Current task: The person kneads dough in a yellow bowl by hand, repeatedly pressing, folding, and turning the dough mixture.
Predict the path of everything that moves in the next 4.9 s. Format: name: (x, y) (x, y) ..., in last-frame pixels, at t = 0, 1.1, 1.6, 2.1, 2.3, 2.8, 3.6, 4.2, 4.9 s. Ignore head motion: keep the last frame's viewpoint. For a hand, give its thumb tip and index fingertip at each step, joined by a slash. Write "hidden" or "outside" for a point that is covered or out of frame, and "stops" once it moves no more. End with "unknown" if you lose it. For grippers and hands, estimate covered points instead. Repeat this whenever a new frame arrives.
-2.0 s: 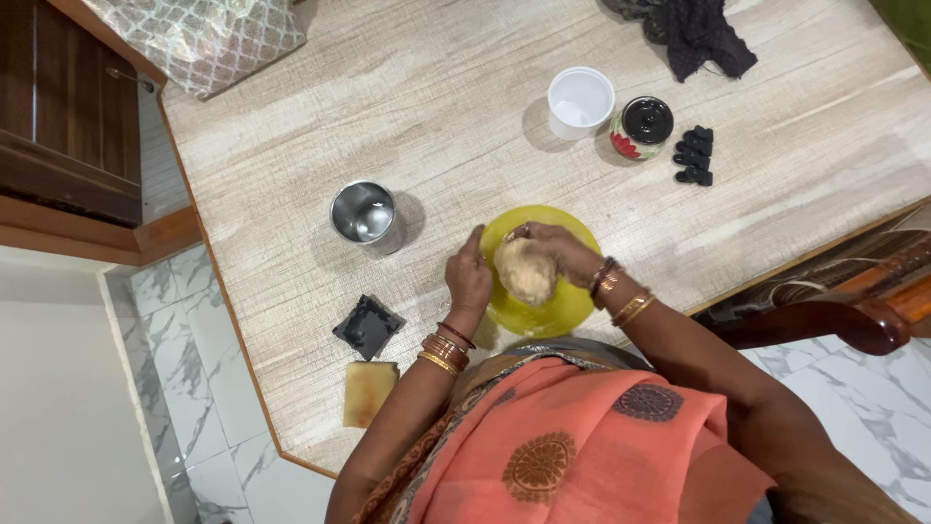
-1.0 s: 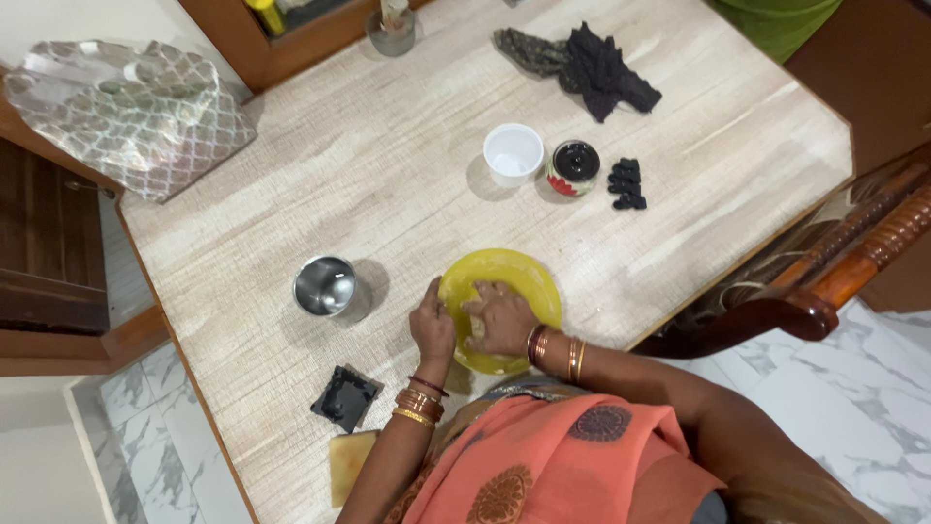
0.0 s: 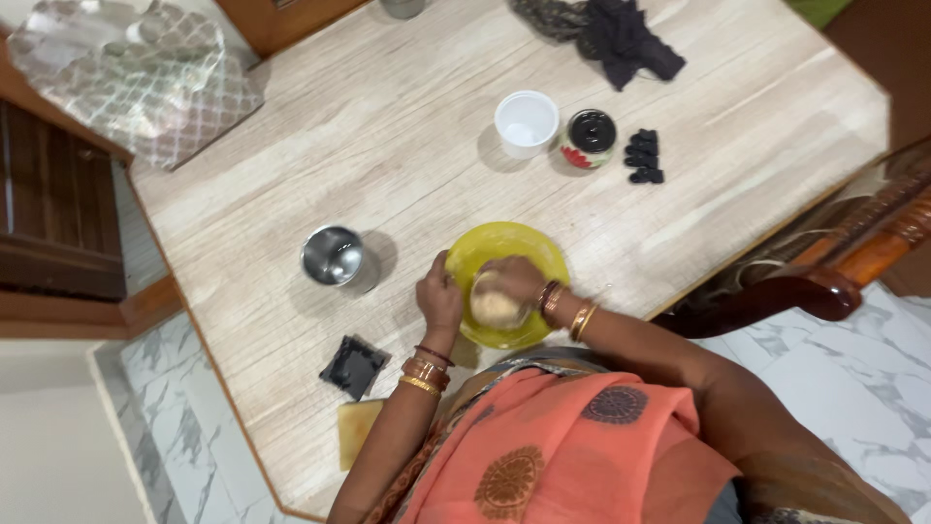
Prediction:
ball of dough: (498, 301) (472, 298) stops
left hand: (446, 277)/(448, 252) (455, 259)/(448, 235) (465, 266)/(467, 245) (472, 283)/(474, 269) (465, 271)/(467, 257) (476, 266)/(479, 249) (540, 274)/(519, 260) (503, 231)/(479, 227) (481, 232)/(481, 242)
right hand: (472, 297)/(472, 286) (510, 255)/(503, 245) (503, 262)/(504, 251) (501, 283)/(481, 270) (535, 233)/(518, 218) (513, 257)/(501, 233) (521, 240)/(500, 242) (526, 258)/(497, 259) (508, 253)/(486, 250)

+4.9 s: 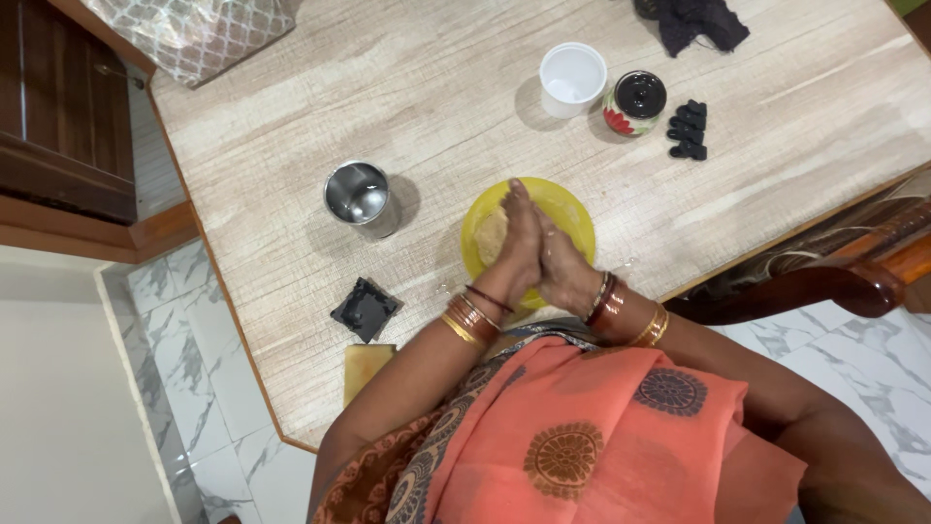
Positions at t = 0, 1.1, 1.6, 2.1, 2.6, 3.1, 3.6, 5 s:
left hand: (515, 180)/(510, 194) (482, 180)/(514, 175) (521, 197)/(535, 189) (513, 197)/(535, 204) (497, 210)/(506, 203) (512, 220)/(514, 218) (546, 178)/(524, 164) (548, 215)/(556, 214)
right hand: (540, 206)/(515, 203) (538, 239)/(536, 222) (552, 218)/(540, 193) (577, 167)/(526, 218) (565, 196)/(544, 187) (551, 224)/(553, 219) (569, 209)/(526, 212) (577, 165)/(531, 192)

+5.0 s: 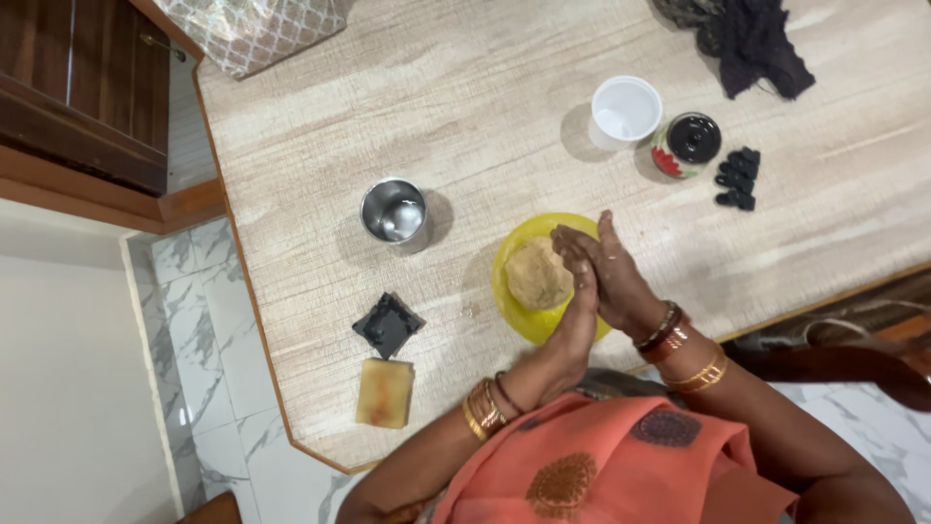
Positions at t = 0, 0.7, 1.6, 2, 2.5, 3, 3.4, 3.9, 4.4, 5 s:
ball of dough: (540, 274) (540, 274) (540, 274) (540, 274) (540, 274) (540, 274) (540, 274) (570, 302) (581, 293) (607, 326)
yellow plastic bowl: (557, 279) (557, 279) (557, 279) (557, 279) (557, 279) (557, 279) (557, 279) (578, 277) (574, 281) (590, 295)
left hand: (576, 263)/(582, 256) (551, 271)/(570, 211) (573, 234)/(558, 164) (584, 237)/(569, 198) (556, 228)/(550, 195) (504, 237)/(482, 210) (494, 241)/(488, 211) (492, 243)/(498, 214) (496, 246)/(495, 214) (510, 270)/(523, 218)
right hand: (610, 212)/(558, 229) (640, 255)/(641, 250) (665, 180)/(594, 205) (634, 241)/(611, 193) (597, 248)/(580, 225) (575, 229)/(574, 224) (585, 233)/(581, 225) (560, 288)/(521, 235) (538, 252)/(544, 221) (582, 319)/(552, 295)

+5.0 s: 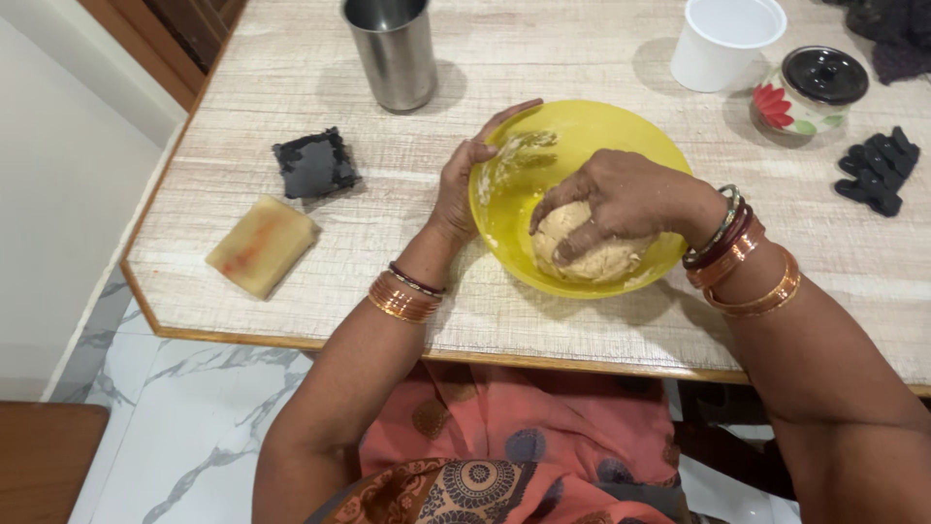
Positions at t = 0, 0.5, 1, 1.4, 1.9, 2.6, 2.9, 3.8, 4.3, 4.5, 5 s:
ball of dough: (588, 239) (562, 191) (552, 213) (564, 231) (581, 161) (576, 196) (595, 205) (587, 216) (578, 210) (560, 192) (586, 220)
left hand: (493, 145)/(541, 107) (487, 143)/(530, 105) (486, 144)/(530, 107) (487, 142)/(526, 109) (479, 137)/(528, 95) stops
right hand: (563, 264)/(539, 229) (632, 106)/(598, 129) (552, 273)/(530, 178) (550, 290)/(502, 204) (649, 87)/(596, 101) (557, 230)/(536, 168) (565, 161)/(553, 117) (573, 151)/(551, 135) (553, 235)/(542, 183) (626, 97)/(612, 117) (549, 197)/(534, 176)

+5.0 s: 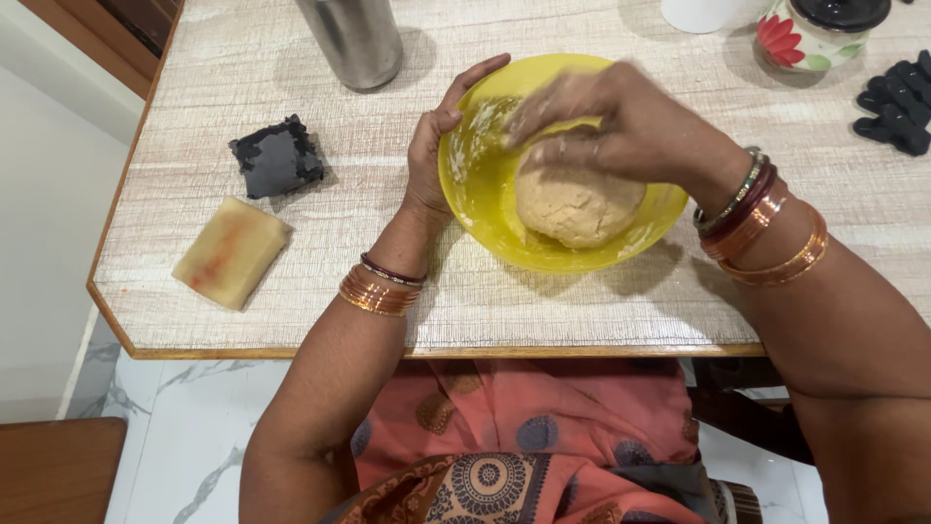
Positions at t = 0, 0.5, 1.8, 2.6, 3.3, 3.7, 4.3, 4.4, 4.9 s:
yellow plastic bowl: (563, 163) (564, 163) (577, 162) (587, 165) stops
left hand: (461, 113)/(503, 60) (457, 114)/(502, 61) (497, 122)/(503, 59) (581, 101)/(587, 66) (582, 84)/(570, 73) (578, 59)/(568, 59) outside outside (735, 226)/(738, 224)
right hand: (534, 169)/(515, 146) (598, 204)/(567, 175) (573, 105)/(554, 85) (596, 73)/(586, 64) (595, 67)/outside (592, 41)/(586, 5) (581, 81)/(572, 59) (575, 80)/(566, 58) (571, 86)/(561, 91)

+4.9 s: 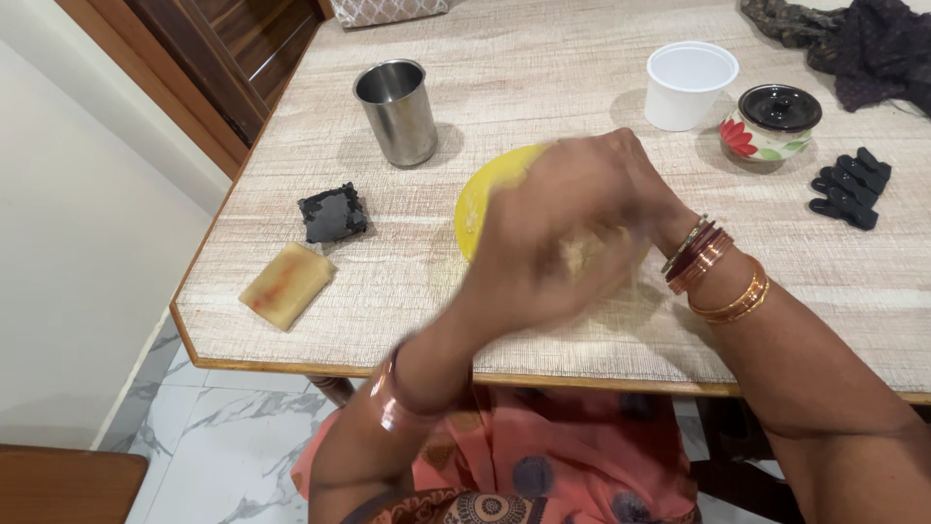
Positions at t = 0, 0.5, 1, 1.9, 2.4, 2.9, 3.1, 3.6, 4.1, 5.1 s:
left hand: (628, 236)/(632, 236) (571, 114)/(575, 114) (549, 145)/(557, 153) (536, 174)/(548, 171) (545, 180)/(544, 179) (556, 172)/(528, 200) (551, 184)/(532, 187) (538, 187)/(550, 188) (546, 195)/(545, 190) (592, 198)/(606, 138)
right hand: (553, 172)/(548, 176) (560, 209)/(553, 190) (605, 147)/(592, 87) (569, 187)/(560, 161) (566, 156)/(595, 190) (565, 176)/(563, 171) (571, 156)/(577, 175) (565, 160)/(553, 157) (563, 180)/(596, 185) (555, 200)/(551, 203)

